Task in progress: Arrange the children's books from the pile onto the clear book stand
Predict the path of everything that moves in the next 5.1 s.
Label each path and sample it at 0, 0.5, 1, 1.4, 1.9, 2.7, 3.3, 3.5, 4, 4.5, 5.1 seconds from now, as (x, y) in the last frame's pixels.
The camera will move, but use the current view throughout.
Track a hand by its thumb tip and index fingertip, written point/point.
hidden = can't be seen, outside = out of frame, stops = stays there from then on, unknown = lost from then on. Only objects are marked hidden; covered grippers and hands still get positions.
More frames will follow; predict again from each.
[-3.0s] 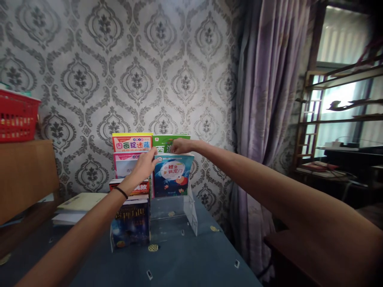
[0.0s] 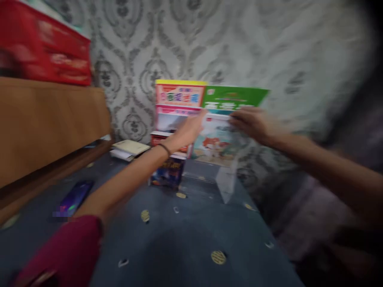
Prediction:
white Journey to the West book with red-caped monkey: (215, 140) (223, 141) (229, 141) (217, 141) (214, 142) (212, 141) (217, 141) (222, 144) stops
left hand: (202, 127)/(210, 116) (195, 124)/(204, 125) (197, 126)/(204, 117) (196, 119)/(204, 112) (203, 115)/(206, 108) (203, 117)/(207, 112) (194, 114)/(199, 107) (175, 132)/(181, 127) (131, 162)/(131, 157) (137, 154)/(136, 152) (131, 154)/(133, 155)

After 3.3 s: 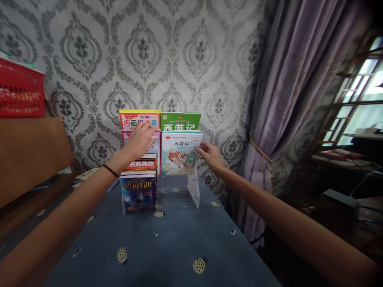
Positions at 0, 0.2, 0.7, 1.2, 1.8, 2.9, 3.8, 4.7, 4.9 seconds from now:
cream and green Three Kingdoms book: (87, 174) (87, 174) (87, 174) (93, 175) (89, 179) (76, 279) outside outside outside
left hand: (153, 137)/(157, 131) (140, 154)/(145, 149) (99, 192)/(99, 186) (107, 182)/(105, 179) (99, 183)/(101, 184) outside outside outside/(91, 277) (107, 250)/(110, 232)
right hand: (194, 148)/(195, 145) (195, 155)/(200, 155) (136, 238)/(139, 243) (130, 244)/(133, 249) (127, 245)/(133, 248) (106, 262)/(105, 262) (96, 254)/(93, 237) outside outside

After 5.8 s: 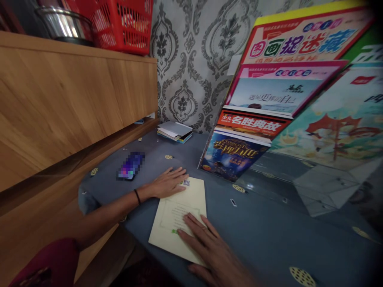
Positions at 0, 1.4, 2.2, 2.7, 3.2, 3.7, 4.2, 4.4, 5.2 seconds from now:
cream and green Three Kingdoms book: (180, 218) (195, 237) (210, 205) (209, 221) (217, 223) (226, 224) (281, 241) (296, 252) (349, 252)
left hand: (186, 189)/(189, 176) (177, 257)/(192, 250) (205, 189)/(204, 183) unknown
right hand: (191, 265)/(176, 233) (217, 259)/(202, 230) (237, 214)/(224, 205) (203, 192)/(207, 180) (223, 247)/(262, 222) (264, 250)/(235, 226) (328, 256)/(288, 229) (362, 274)/(324, 268) outside/(366, 243)

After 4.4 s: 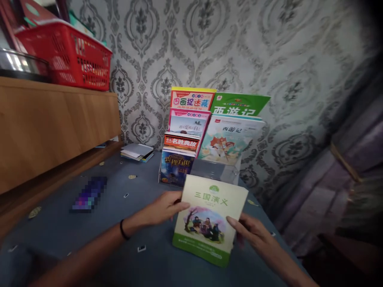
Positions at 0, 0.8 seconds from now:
cream and green Three Kingdoms book: (208, 220) (229, 210)
left hand: (193, 204)/(195, 207) (219, 197)/(220, 199)
right hand: (228, 217)/(223, 226) (253, 211)/(236, 203)

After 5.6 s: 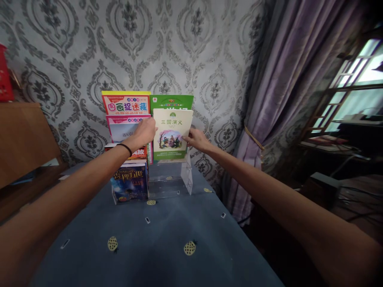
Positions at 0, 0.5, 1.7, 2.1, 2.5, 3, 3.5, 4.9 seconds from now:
left hand: (156, 128)/(154, 128) (155, 130)/(152, 129) (150, 123)/(155, 114) (149, 120)/(154, 114) (148, 115)/(152, 115) (149, 116)/(152, 119) (148, 116)/(153, 118) (147, 121)/(152, 114)

